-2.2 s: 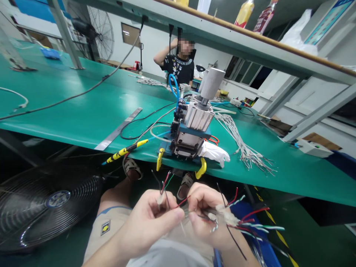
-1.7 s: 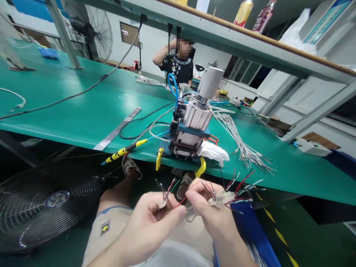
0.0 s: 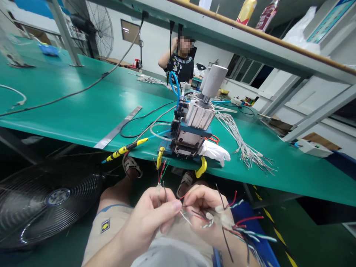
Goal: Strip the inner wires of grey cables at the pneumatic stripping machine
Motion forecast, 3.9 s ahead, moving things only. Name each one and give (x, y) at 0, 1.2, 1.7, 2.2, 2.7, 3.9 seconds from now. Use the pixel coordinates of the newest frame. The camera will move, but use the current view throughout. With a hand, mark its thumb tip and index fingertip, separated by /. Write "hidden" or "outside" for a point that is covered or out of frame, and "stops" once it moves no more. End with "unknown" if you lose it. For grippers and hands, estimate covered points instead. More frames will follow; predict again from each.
bunch of grey cables with coloured inner wires: (224, 218) (224, 215) (224, 217) (222, 222) (217, 203) (212, 198)
left hand: (183, 200)/(174, 217) (185, 209)/(175, 224) (182, 210)/(173, 221) (182, 208)/(172, 222) (174, 188)/(172, 204) (184, 205)/(182, 220)
right hand: (184, 206)/(187, 208) (186, 217)/(191, 218) (183, 219)/(182, 214) (183, 210)/(185, 213) (185, 194)/(184, 187) (181, 196)/(179, 200)

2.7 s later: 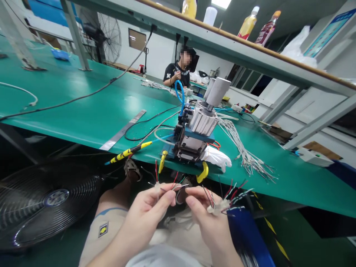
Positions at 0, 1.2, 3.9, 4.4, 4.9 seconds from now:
bunch of grey cables with coloured inner wires: (219, 208) (214, 203) hidden hidden (191, 206)
left hand: (177, 191)/(175, 207) (187, 208)/(184, 224) unknown
right hand: (187, 198)/(186, 191) (184, 200)/(182, 204) unknown

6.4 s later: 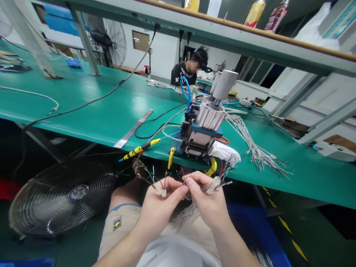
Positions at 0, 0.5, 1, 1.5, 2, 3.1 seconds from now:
bunch of grey cables with coloured inner wires: (212, 186) (217, 184) (225, 186) (228, 188) (220, 195) (225, 186)
left hand: (187, 186)/(184, 192) (191, 194)/(187, 195) (188, 191)/(183, 194) (189, 188)/(185, 200) (190, 188)/(183, 195) (192, 194)/(184, 198)
right hand: (187, 179)/(184, 184) (191, 183)/(192, 183) (192, 181)/(192, 180) (199, 178)/(194, 173) (190, 184)/(191, 191) (193, 182)/(190, 183)

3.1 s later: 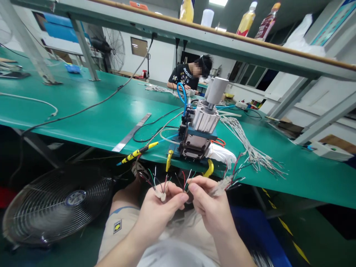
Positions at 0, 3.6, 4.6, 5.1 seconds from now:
bunch of grey cables with coloured inner wires: (220, 187) (212, 196) (220, 189) (222, 180)
left hand: (189, 195)/(181, 200) (184, 191)/(183, 198) (187, 185)/(187, 196) (187, 189)/(190, 188)
right hand: (189, 184)/(187, 185) (188, 191)/(188, 188) (189, 182)/(185, 183) (193, 176)/(194, 182)

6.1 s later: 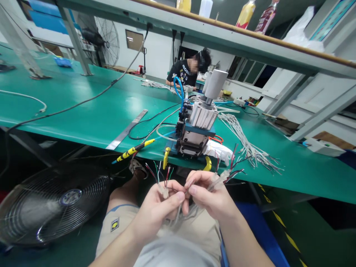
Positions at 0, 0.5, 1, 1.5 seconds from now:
bunch of grey cables with coloured inner wires: (219, 181) (221, 179) (222, 180) (225, 188)
left hand: (186, 193)/(184, 199) (186, 192)/(186, 198) (186, 193)/(187, 200) (188, 187)/(184, 186)
right hand: (189, 188)/(188, 187) (191, 179)/(190, 182) (191, 183)/(192, 185) (193, 179)/(194, 187)

